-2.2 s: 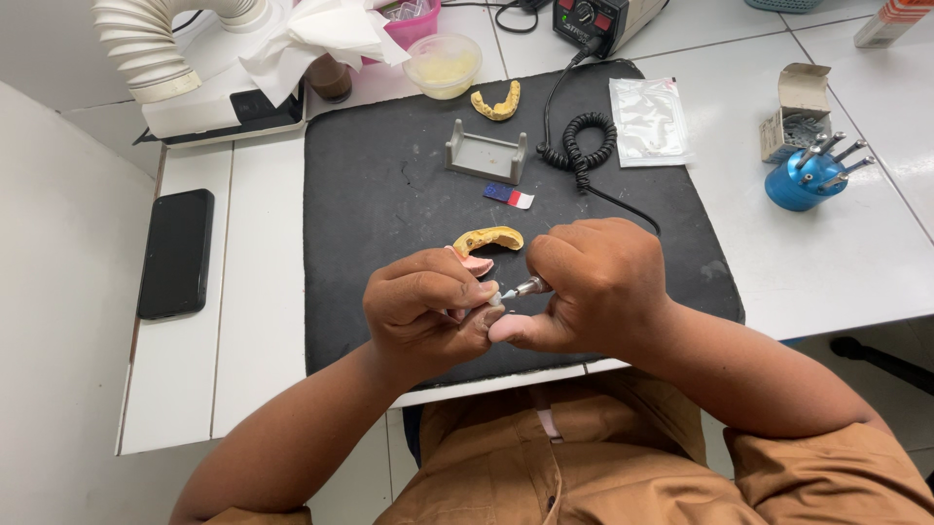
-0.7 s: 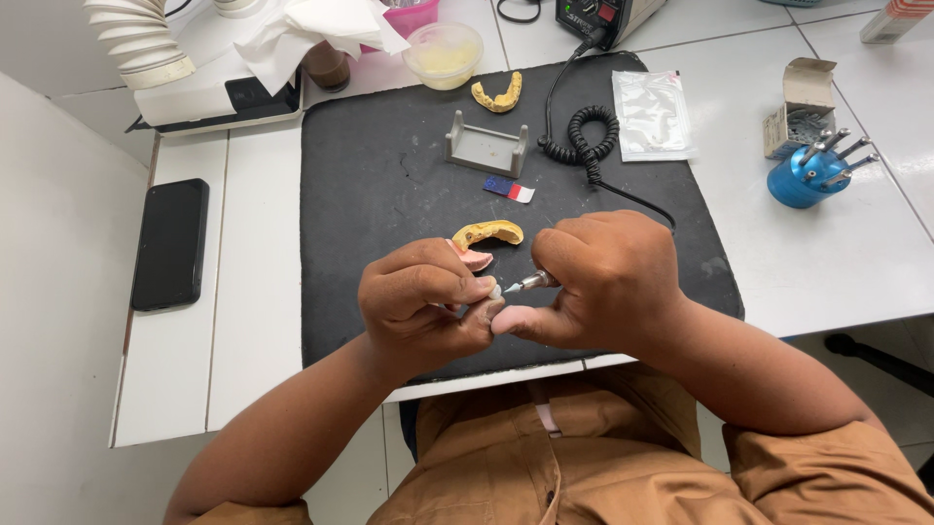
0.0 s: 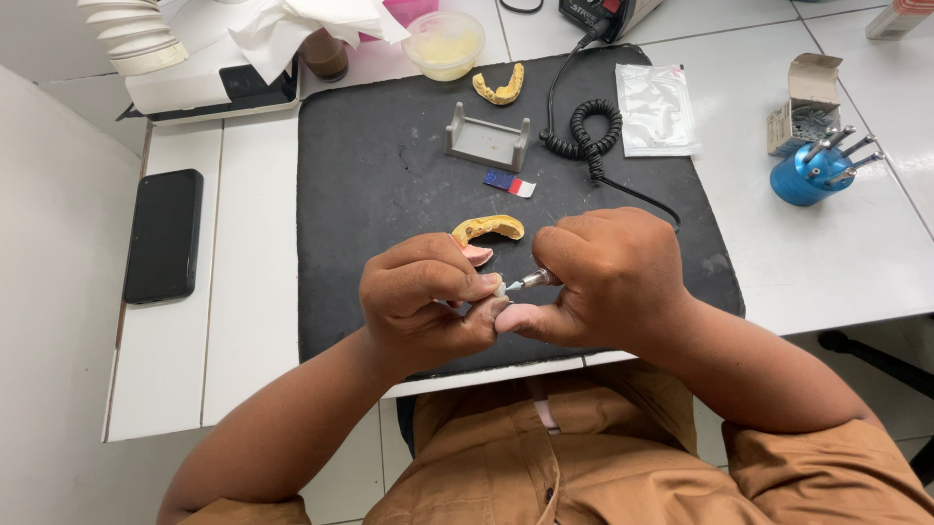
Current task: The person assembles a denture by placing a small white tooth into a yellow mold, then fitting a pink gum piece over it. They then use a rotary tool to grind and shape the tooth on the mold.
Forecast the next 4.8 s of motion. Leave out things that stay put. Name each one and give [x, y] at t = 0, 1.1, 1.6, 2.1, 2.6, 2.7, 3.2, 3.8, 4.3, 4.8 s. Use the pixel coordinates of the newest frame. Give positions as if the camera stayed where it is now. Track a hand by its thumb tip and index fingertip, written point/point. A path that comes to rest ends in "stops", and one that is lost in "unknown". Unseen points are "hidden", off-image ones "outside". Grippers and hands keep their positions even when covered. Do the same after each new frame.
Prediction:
right hand: [486, 325]/[568, 280] [487, 317]/[567, 277] [501, 295]/[575, 273] [509, 285]/[573, 270] stops

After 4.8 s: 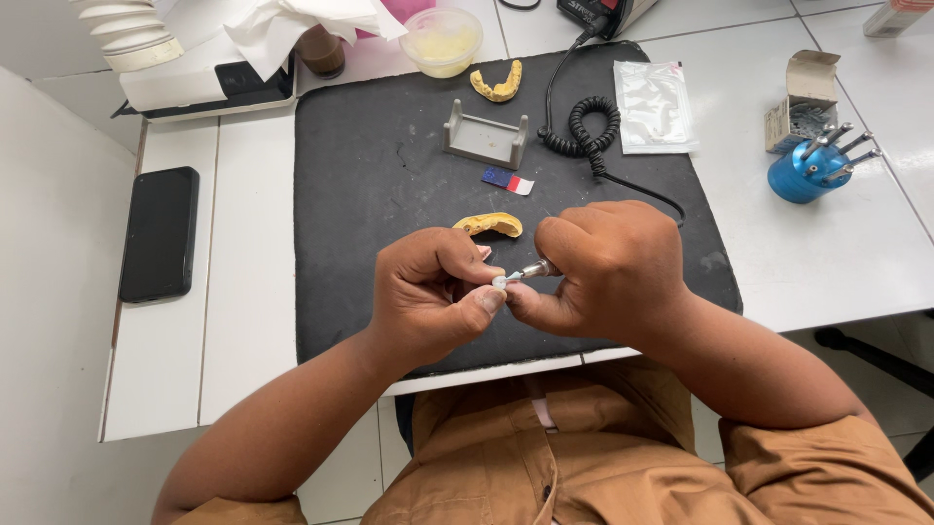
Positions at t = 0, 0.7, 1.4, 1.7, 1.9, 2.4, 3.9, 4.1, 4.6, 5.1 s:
corded rotary tool handpiece: [543, 268] [541, 267] [542, 269] [544, 266] [545, 266] [544, 264] [578, 310] [571, 317] [580, 307] [572, 302]
left hand: [494, 290]/[484, 288] [496, 289]/[482, 288] [496, 290]/[484, 289] [494, 289]/[487, 285] [493, 288]/[488, 282] [493, 285]/[489, 282] [498, 290]/[499, 278] [501, 286]/[495, 278] [499, 290]/[498, 276] [503, 279]/[496, 268]
right hand: [501, 280]/[572, 268] [501, 279]/[568, 267] [503, 280]/[569, 271] [502, 282]/[571, 270] [501, 280]/[570, 268] [499, 276]/[573, 271] [517, 282]/[527, 264] [515, 277]/[520, 265] [508, 285]/[498, 262] [510, 270]/[499, 250]

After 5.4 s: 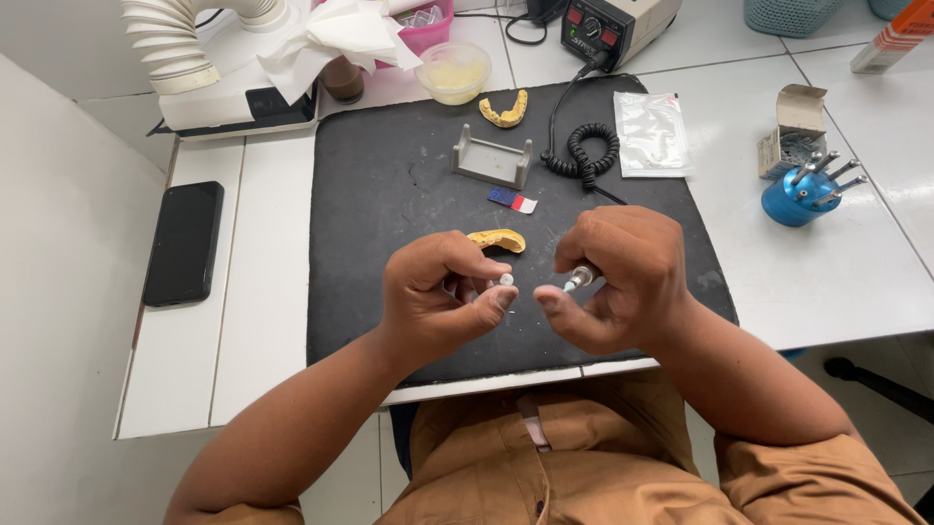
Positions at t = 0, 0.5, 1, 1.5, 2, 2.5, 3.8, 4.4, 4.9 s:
small white tooth: [506, 280] [518, 302] [517, 306] [516, 304] [514, 307] [514, 305] stops
corded rotary tool handpiece: [582, 276] [556, 286] [553, 285] stops
left hand: [512, 298]/[498, 279] [522, 312]/[506, 294] [519, 315]/[503, 304] [518, 316]/[501, 305] [516, 319]/[501, 308] [517, 318]/[500, 307] [517, 313]/[497, 301] stops
right hand: [527, 287]/[568, 267] [505, 321]/[574, 281] [502, 327]/[575, 283] [502, 327]/[570, 282] [502, 330]/[569, 284] [501, 328]/[568, 286] [500, 320]/[565, 285] stops

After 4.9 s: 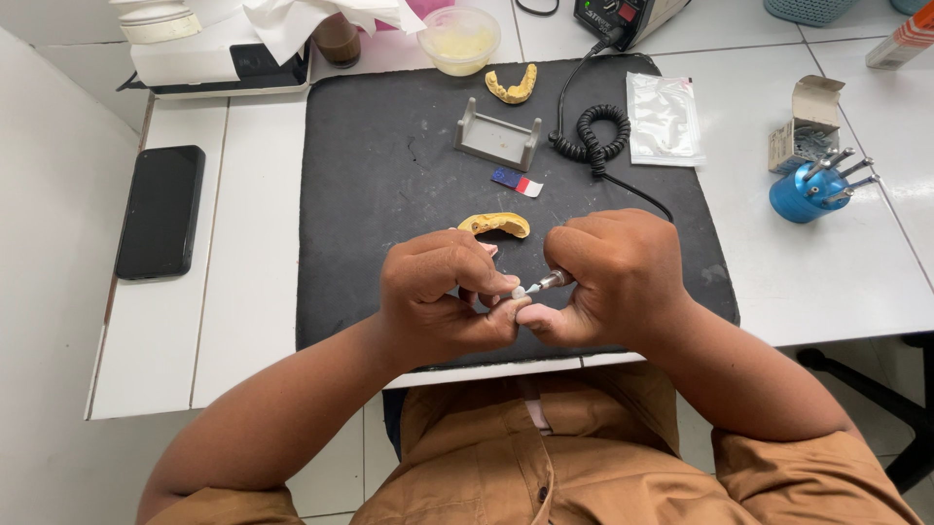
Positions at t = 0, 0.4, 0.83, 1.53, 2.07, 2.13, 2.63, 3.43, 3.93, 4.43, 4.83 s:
small white tooth: [518, 292] [517, 290] [515, 289] [516, 286] [517, 276] [519, 275] [521, 275] [530, 281] [529, 269] [526, 272] [522, 277]
corded rotary tool handpiece: [556, 279] [556, 277] [556, 276] [556, 274] [594, 276] [592, 280] [591, 282] [589, 277] [601, 265] [606, 260] [606, 248]
left hand: [519, 301]/[499, 294] [515, 294]/[499, 293] [515, 292]/[499, 292] [513, 286]/[496, 285] [521, 285]/[505, 268] [521, 284]/[510, 264] [525, 281]/[511, 266] [534, 294]/[522, 281] [533, 282]/[524, 259] [536, 284]/[516, 267] [533, 289]/[511, 269]
right hand: [505, 312]/[576, 277] [506, 310]/[577, 279] [506, 308]/[578, 278] [504, 300]/[582, 276] [535, 288]/[549, 257] [535, 285]/[543, 259] [536, 281]/[538, 269] [544, 278]/[550, 277] [541, 263]/[543, 261] [559, 275]/[582, 256] [611, 253]/[590, 251]

